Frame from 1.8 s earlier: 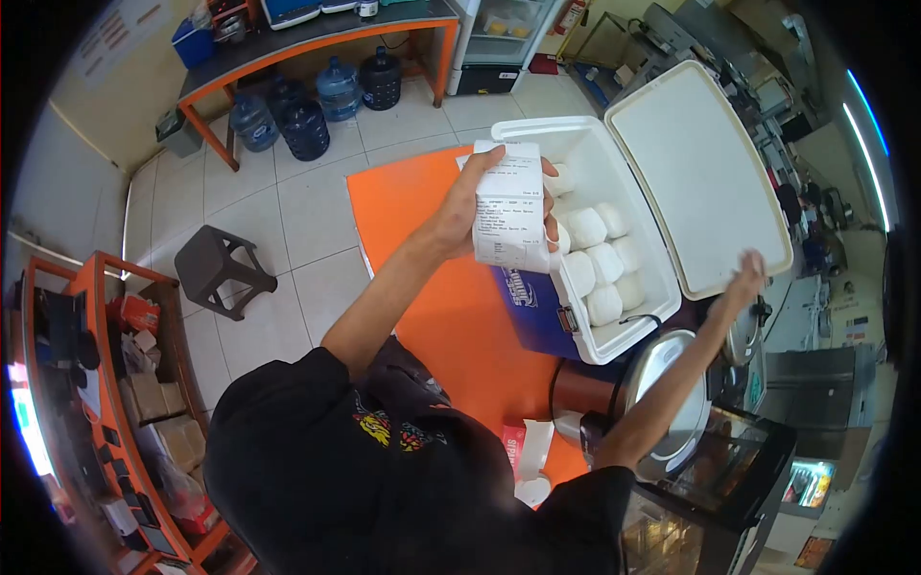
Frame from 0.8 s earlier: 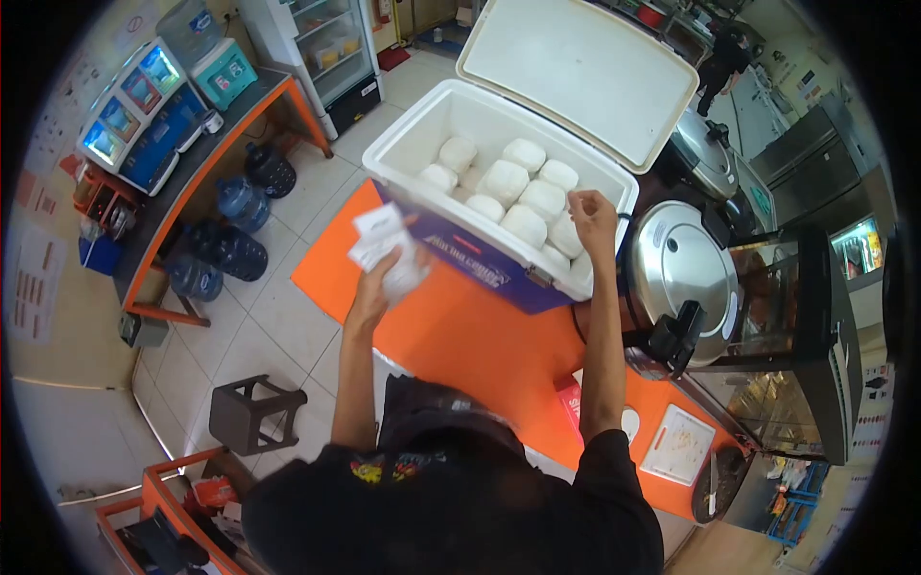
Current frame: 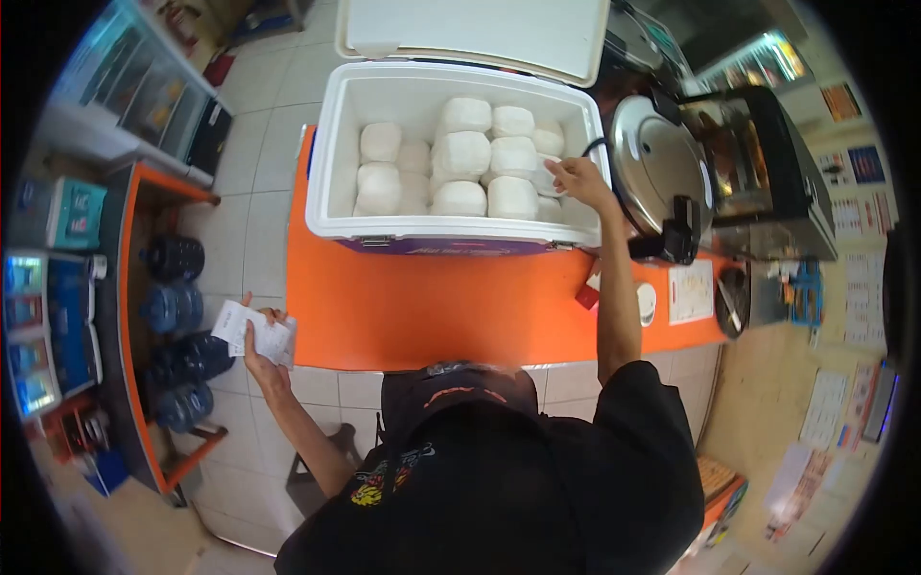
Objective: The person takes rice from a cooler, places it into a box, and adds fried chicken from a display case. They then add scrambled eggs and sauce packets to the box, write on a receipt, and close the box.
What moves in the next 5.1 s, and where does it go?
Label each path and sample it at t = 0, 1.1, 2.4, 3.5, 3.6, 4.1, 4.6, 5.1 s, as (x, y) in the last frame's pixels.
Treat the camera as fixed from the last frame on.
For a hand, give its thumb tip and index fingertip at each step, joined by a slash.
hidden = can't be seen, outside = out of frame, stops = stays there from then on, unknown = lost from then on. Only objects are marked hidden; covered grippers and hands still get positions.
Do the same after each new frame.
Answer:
white paper receipts: (255, 333) outside outside outside outside (393, 126) (572, 321) (631, 325)
blue cooler lid with white underside: (472, 32) (483, 7) (450, 8) (397, 16) (392, 17) (494, 52) (491, 132) (491, 132)
paper-wrapped rice portion: (550, 175) (733, 280) (646, 424) (627, 356) (625, 350) (691, 416) (668, 329) (674, 334)
left hand: (249, 321)/(253, 296) outside outside unknown
right hand: (545, 163)/(555, 182) (746, 313)/(749, 259) (738, 407)/(742, 357) unknown

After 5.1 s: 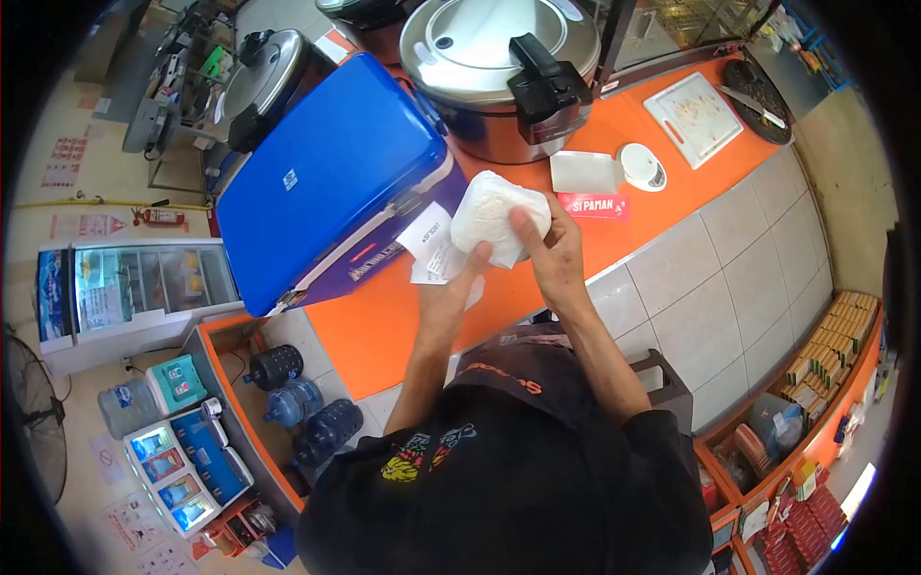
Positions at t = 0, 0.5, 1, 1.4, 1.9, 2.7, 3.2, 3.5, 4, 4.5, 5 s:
white paper receipts: (436, 249) (477, 248) (520, 233) (557, 240) (627, 240) (803, 123) (810, 105) (812, 96) (792, 80) (805, 94) (810, 92)
paper-wrapped rice portion: (499, 218) (549, 241) (681, 555) (813, 501) hidden hidden hidden hidden hidden hidden hidden
red and white takeaway box: (589, 187) (589, 187) (589, 187) (596, 190) (640, 174) (813, 128) (811, 104) (809, 91) (789, 78) (797, 87) (793, 79)
left hand: (481, 241)/(473, 225) (510, 239)/(502, 224) (534, 189)/(532, 203) (570, 196)/(567, 206) (640, 210)/(632, 209) (810, 136)/(805, 126) (817, 115)/(808, 103) (818, 103)/(810, 94) (798, 84)/(787, 77) (808, 91)/(802, 94) (812, 89)/(804, 89)
right hand: (507, 216)/(509, 195) (566, 239)/(562, 218) outside/(747, 555) unknown

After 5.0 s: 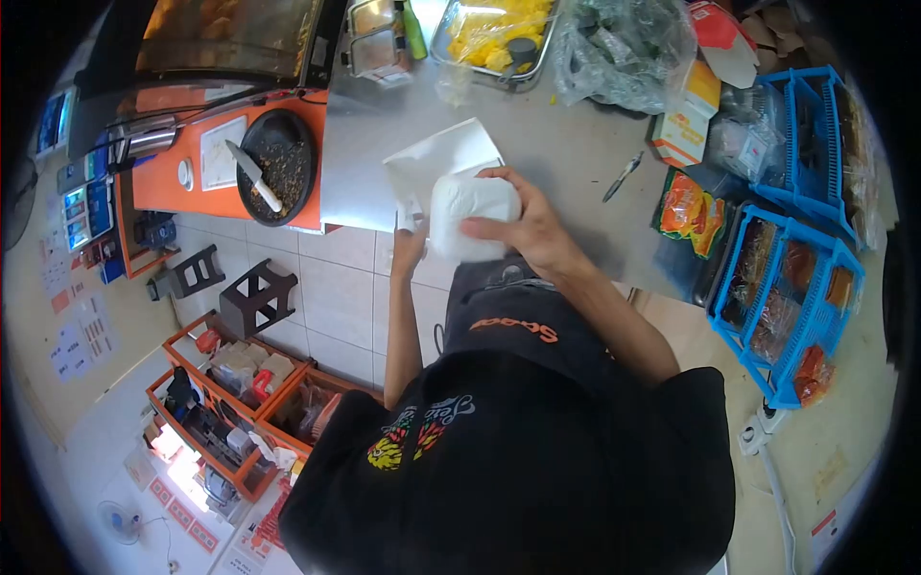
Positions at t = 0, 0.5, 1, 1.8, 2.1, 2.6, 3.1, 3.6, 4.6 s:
white paper receipts: (410, 217) (410, 212) (453, 193) (431, 197) (422, 205) (408, 218) (474, 266) (419, 295) (274, 391)
paper-wrapped rice portion: (472, 217) (494, 193) (498, 182) (473, 193) (465, 192) (477, 186) (493, 186) (493, 186) hidden
red and white takeaway box: (443, 172) (460, 163) (466, 172) stops
left hand: (428, 218)/(417, 202) (429, 207)/(402, 195) (494, 188)/(470, 167) (462, 189)/(446, 176) (452, 198)/(429, 177) (444, 215)/(421, 189) (489, 284)/(486, 249) (444, 307)/(428, 264) (276, 384)/(257, 378)
right hand: (465, 234)/(470, 185) (491, 185)/(494, 165) (508, 177)/(507, 161) (480, 184)/(479, 173) (463, 194)/(464, 171) (481, 189)/(477, 164) (553, 310)/(551, 304) (455, 290)/(461, 283) (268, 369)/(261, 367)

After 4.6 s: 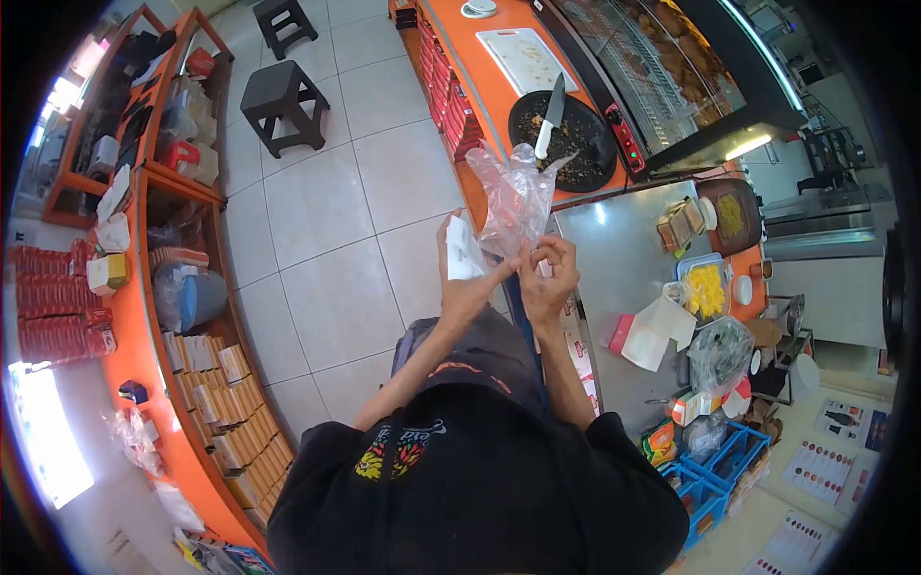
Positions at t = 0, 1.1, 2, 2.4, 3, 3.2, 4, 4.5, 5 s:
white paper receipts: (463, 250) (449, 56) outside outside outside outside outside outside outside
sliding glass display door: hidden outside outside (595, 7) (619, 31) (666, 93) stops
left hand: (511, 262)/(463, 211) (477, 72)/(477, 58) (475, 0)/outside outside outside outside outside outside outside
right hand: (525, 244)/(542, 238) (511, 84)/(518, 89) (524, 3)/(532, 7) (581, 91)/(585, 98) (550, 5)/(549, 13) outside outside stops

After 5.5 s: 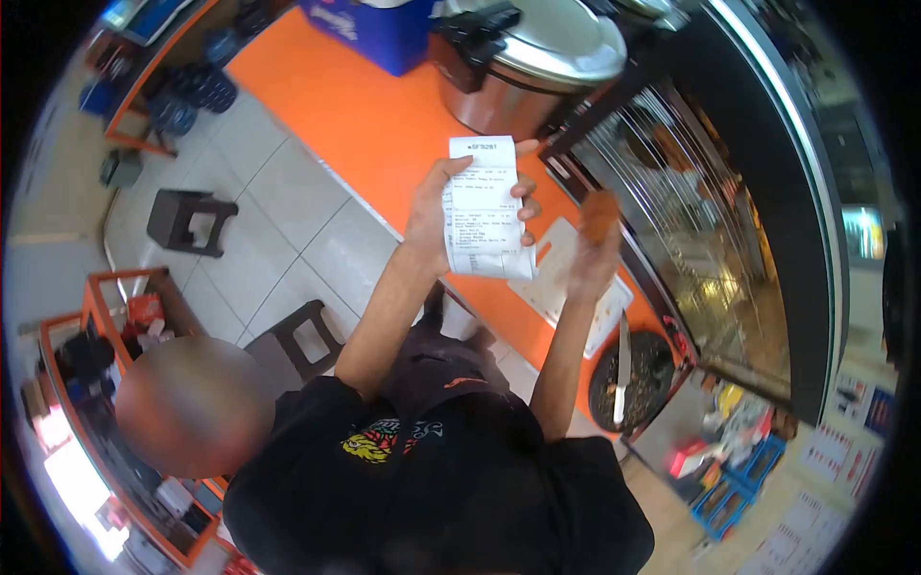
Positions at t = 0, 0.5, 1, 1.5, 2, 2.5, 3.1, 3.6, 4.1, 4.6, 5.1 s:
white paper receipts: (485, 207) (688, 387) (710, 479) (719, 468) (701, 470) (693, 461) (546, 414) (435, 367) (423, 343) (424, 347) (434, 343)
fried chicken piece: (599, 217) (605, 441) (646, 501) (659, 510) (697, 454) (697, 461) hidden hidden hidden hidden hidden
left hand: (471, 157)/(541, 149) (706, 373)/(725, 355) (727, 475)/(730, 465) (733, 462)/(730, 458) (713, 465)/(713, 448) (703, 457)/(701, 441) (559, 411)/(561, 403) (441, 364)/(438, 360) (429, 338)/(430, 341) (431, 345)/(429, 342) (446, 340)/(442, 338)
right hand: (621, 229)/(609, 213) (614, 456)/(614, 436) (649, 513)/(650, 498) (664, 512)/(663, 507) (703, 451)/(701, 449) (697, 471)/(698, 472) (692, 373)/(698, 358) (632, 170)/(641, 152) (670, 155)/(689, 144) (689, 197)/(709, 191) (677, 187)/(697, 186)

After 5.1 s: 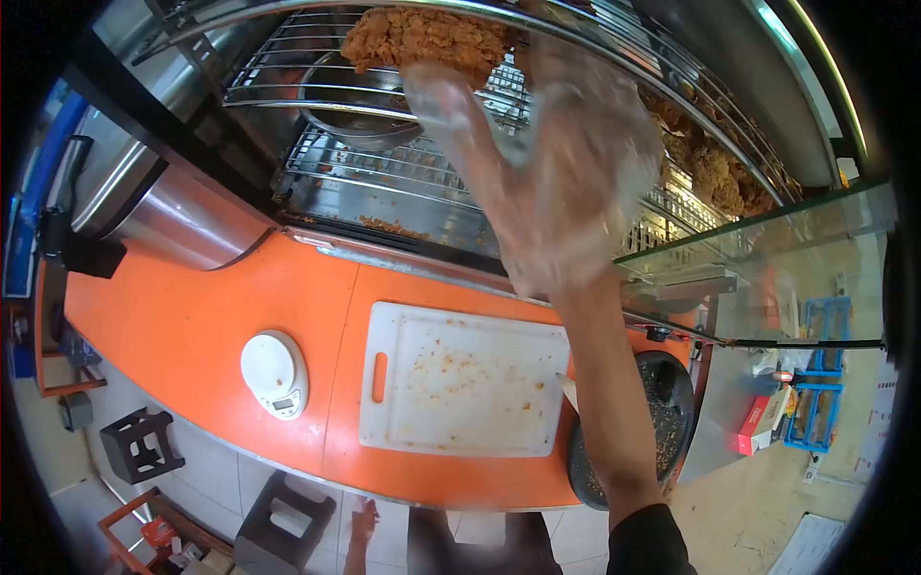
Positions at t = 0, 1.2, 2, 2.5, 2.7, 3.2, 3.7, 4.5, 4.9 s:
white paper receipts: (363, 507) (360, 510) (361, 503) (351, 512) (352, 508) (360, 504) (338, 513) hidden hidden
sliding glass display door: (755, 280) (755, 280) (755, 280) (755, 280) (755, 280) (755, 280) (755, 280) (755, 280) (700, 259)
left hand: (372, 500)/(371, 495) (368, 510)/(365, 502) (364, 502)/(363, 493) (355, 509)/(355, 501) (358, 504)/(356, 497) (366, 502)/(363, 493) (342, 510)/(342, 501) (346, 507)/(347, 500) (324, 506)/(324, 500)
right hand: (450, 125)/(501, 69) (445, 70)/(482, 38) (309, 35)/(325, 10) unknown

